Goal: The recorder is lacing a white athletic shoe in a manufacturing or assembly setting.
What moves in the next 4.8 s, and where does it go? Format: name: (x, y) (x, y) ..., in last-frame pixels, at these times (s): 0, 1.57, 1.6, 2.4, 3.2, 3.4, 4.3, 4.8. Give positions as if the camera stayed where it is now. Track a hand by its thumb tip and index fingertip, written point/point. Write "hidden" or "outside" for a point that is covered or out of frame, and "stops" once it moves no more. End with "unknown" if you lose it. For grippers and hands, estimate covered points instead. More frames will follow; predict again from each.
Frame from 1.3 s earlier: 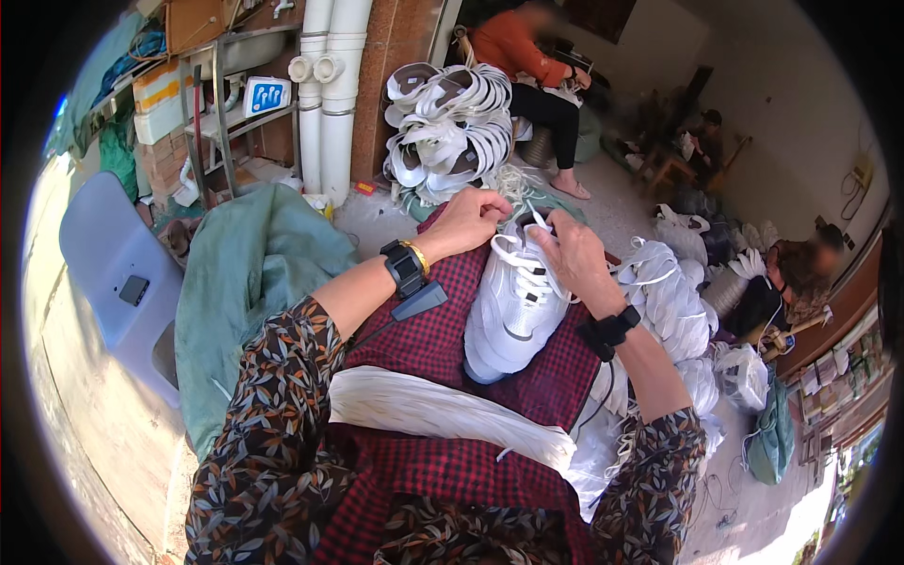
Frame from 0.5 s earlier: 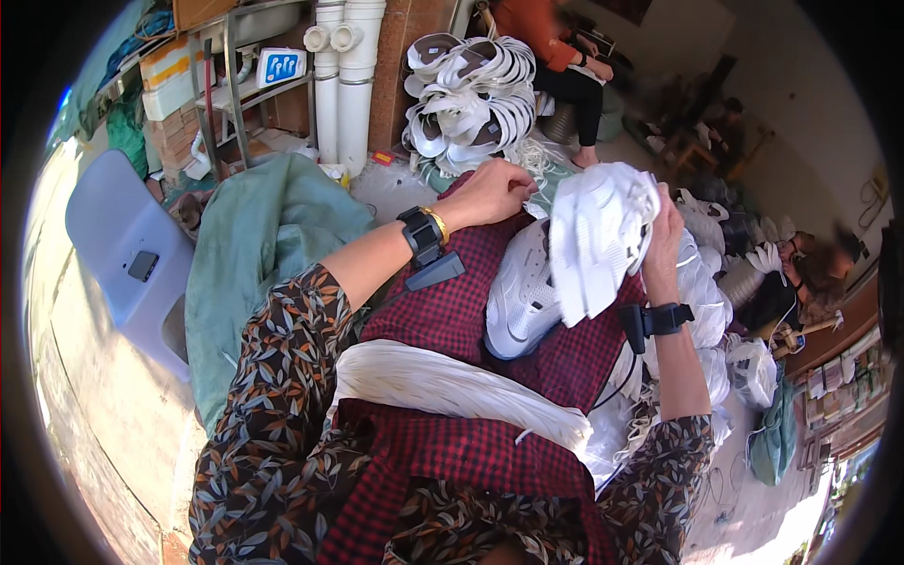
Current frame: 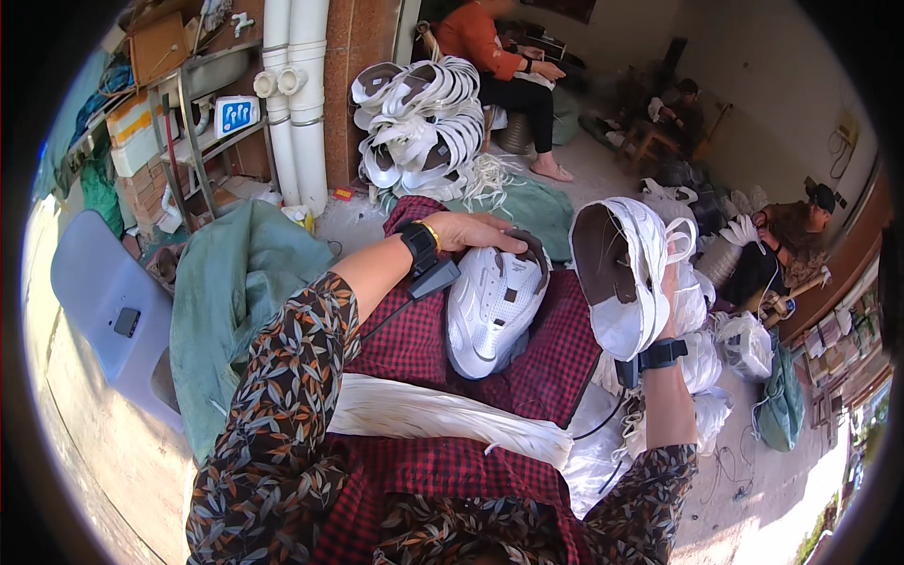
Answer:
stack of laced white shoe uppers: (626, 275) (676, 438) (665, 458) (596, 522) (596, 513) stops
white athletic shoe upper with black tongue loops: (494, 304) (480, 283) (479, 286) (466, 278) (484, 297) (489, 298) (492, 304) (497, 292)
left hand: (521, 251)/(518, 250) (491, 235)/(507, 231) (490, 233)/(506, 229) (486, 225)/(491, 228) (501, 247)/(502, 232) (509, 247)/(498, 233) (483, 247)/(482, 232) (448, 333)/(451, 329)
right hand: (667, 242)/(643, 238) (694, 398)/(692, 409) (686, 418)/(683, 432) (625, 511)/(624, 510) (612, 415)/(611, 410) (596, 345)/(600, 324) (530, 282)/(535, 273) (504, 395)/(507, 396)

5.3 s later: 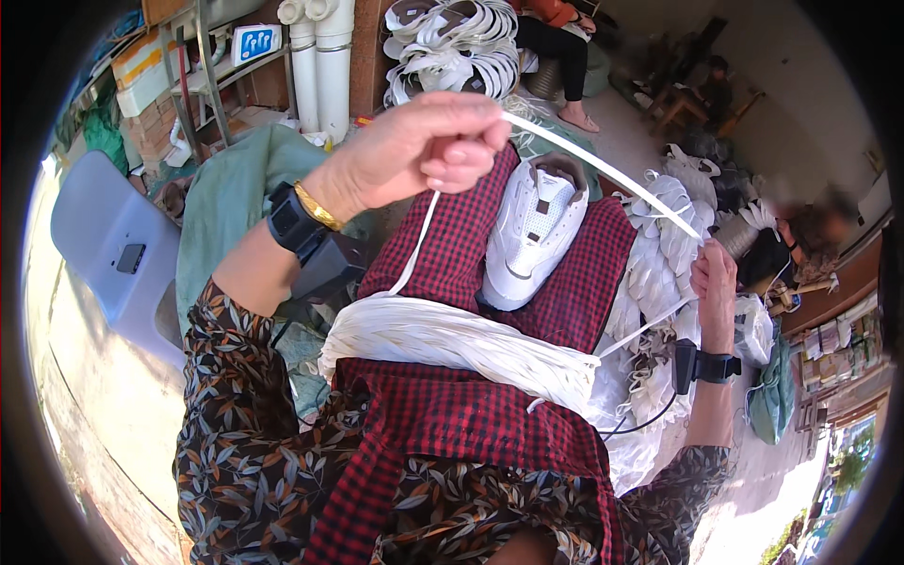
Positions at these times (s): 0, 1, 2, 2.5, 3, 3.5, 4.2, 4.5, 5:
flat white shoelace: (605, 167) (570, 281) (592, 273) (574, 239) (570, 237) (571, 235) (565, 238) (560, 236) (555, 235)
left hand: (495, 108)/(482, 150) (571, 282)/(561, 277) (528, 239)/(549, 167) (522, 248)/(536, 168) unknown
right hand: (708, 247)/(707, 266) (582, 272)/(562, 258) (559, 223)/(559, 219) (554, 236)/(555, 231) (552, 237)/(551, 232) (556, 237)/(554, 231) (551, 237)/(554, 233) stops

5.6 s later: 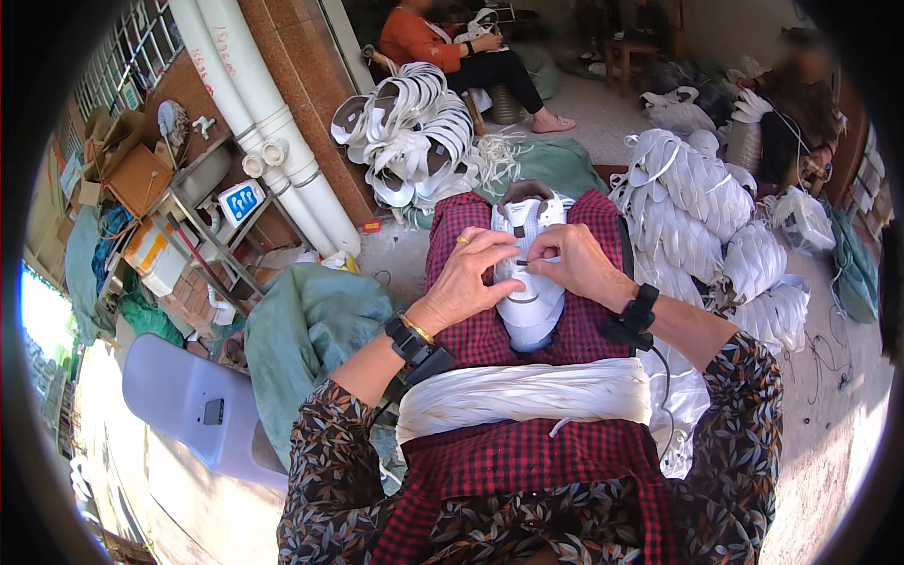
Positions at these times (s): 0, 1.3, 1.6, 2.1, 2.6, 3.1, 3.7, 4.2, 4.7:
flat white shoelace: (545, 260) (367, 274) (452, 268) (549, 262) (504, 270) (494, 270) (531, 262) stops
left hand: (515, 289)/(516, 258) (161, 294)/(156, 289) (359, 228)/(359, 214) (416, 275)/(421, 267) (190, 302)/(189, 293) (178, 295)/(174, 285) (501, 251)/(506, 248) (498, 266)/(499, 264) (497, 263)/(498, 262)
right hand: (536, 267)/(537, 258) (556, 268)/(554, 257) (560, 268)/(562, 262) (708, 266)/(711, 268) (833, 288)/(833, 281) (762, 224)/(755, 208) (561, 264)/(558, 263) (561, 257)/(558, 253) (555, 262)/(556, 258)

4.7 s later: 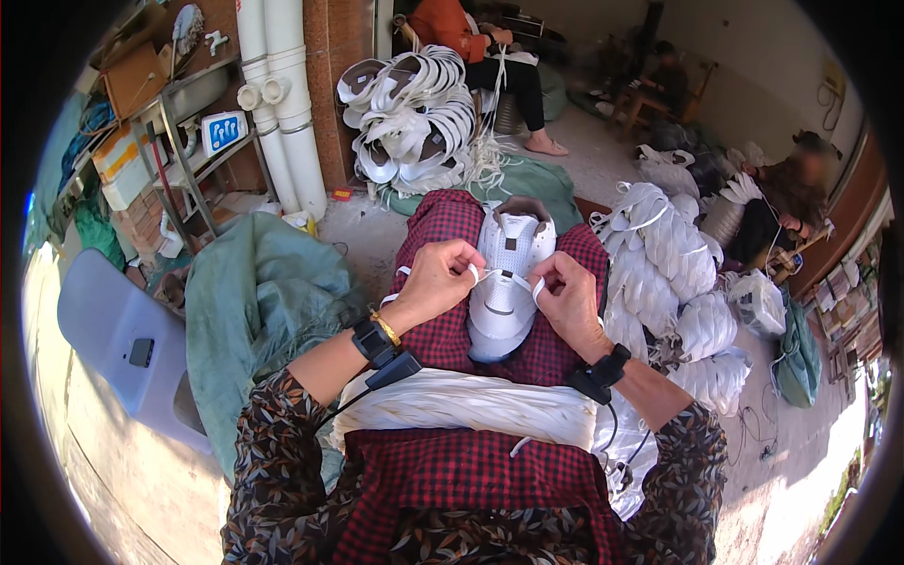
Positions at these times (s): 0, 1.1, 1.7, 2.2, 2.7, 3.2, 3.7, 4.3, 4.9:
flat white shoelace: (510, 275) (515, 279) (518, 274) (515, 273) (515, 271) (513, 270) (501, 268) (511, 277) (489, 271)
left hand: (478, 268)/(478, 267) (486, 267)/(487, 252) (478, 264)/(495, 251) (478, 261)/(493, 246) (471, 243)/(473, 239) (472, 253)/(477, 250) (478, 254)/(474, 256) (488, 268)/(488, 261) (469, 274)/(477, 258)
right hand: (534, 282)/(538, 278) (523, 279)/(519, 260) (538, 292)/(537, 273) (549, 274)/(528, 273) (530, 255)/(530, 260) (527, 247)/(544, 252) (518, 247)/(508, 216) (506, 260)/(498, 234) (507, 256)/(501, 235)

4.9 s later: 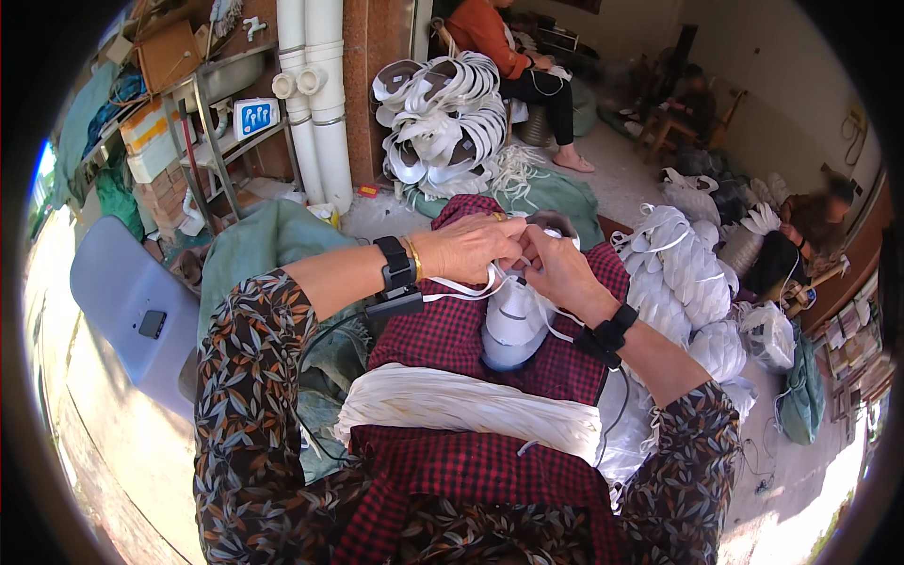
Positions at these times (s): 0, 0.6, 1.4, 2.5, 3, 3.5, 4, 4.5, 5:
white athletic shoe upper with black tongue loops: (518, 299) (522, 298) (523, 294) (524, 300) (525, 294) (522, 293) (523, 296) (523, 295) (535, 285)
flat white shoelace: (508, 280) (523, 281) (526, 282) (544, 304) (531, 236) (529, 239) (535, 239) (529, 244) (522, 213)
left hand: (488, 281)/(498, 266) (500, 278)/(502, 263) (526, 238)/(526, 251) (547, 247)/(551, 259) unknown
right hand: (528, 267)/(523, 246) (521, 258)/(528, 239) (536, 262)/(543, 260) (555, 232)/(548, 211) (561, 260)/(548, 242) (549, 319)/(553, 307) (578, 281)/(577, 279) (580, 231)/(570, 207) (546, 166)/(541, 190)

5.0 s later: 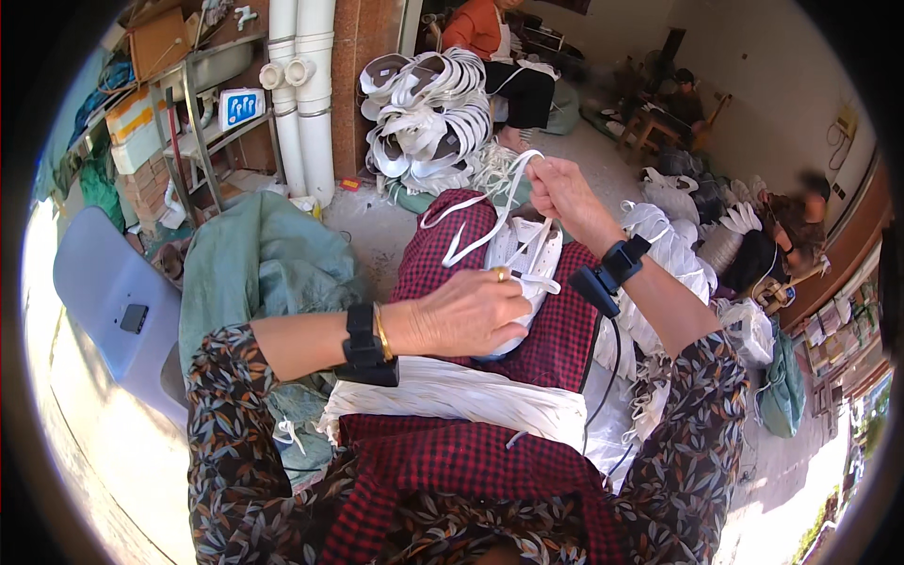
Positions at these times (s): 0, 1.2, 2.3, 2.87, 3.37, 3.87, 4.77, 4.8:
flat white shoelace: (511, 205) (587, 212) (597, 189) (549, 193) (548, 185) (554, 239) (519, 266) (519, 266)
left hand: (513, 336)/(527, 310) (497, 242)/(494, 243) (489, 295)/(497, 278) (501, 269)/(488, 276) (511, 256)/(504, 249) (418, 171)/(429, 197) (491, 257)/(495, 246) (491, 258)/(495, 247)
right hand: (535, 160)/(529, 183) (669, 24)/(653, 47) (623, 6)/(621, 49) (614, 21)/(620, 80) (597, 4)/(605, 60) (766, 138)/(749, 130) (540, 282)/(546, 268) (539, 283)/(546, 271)

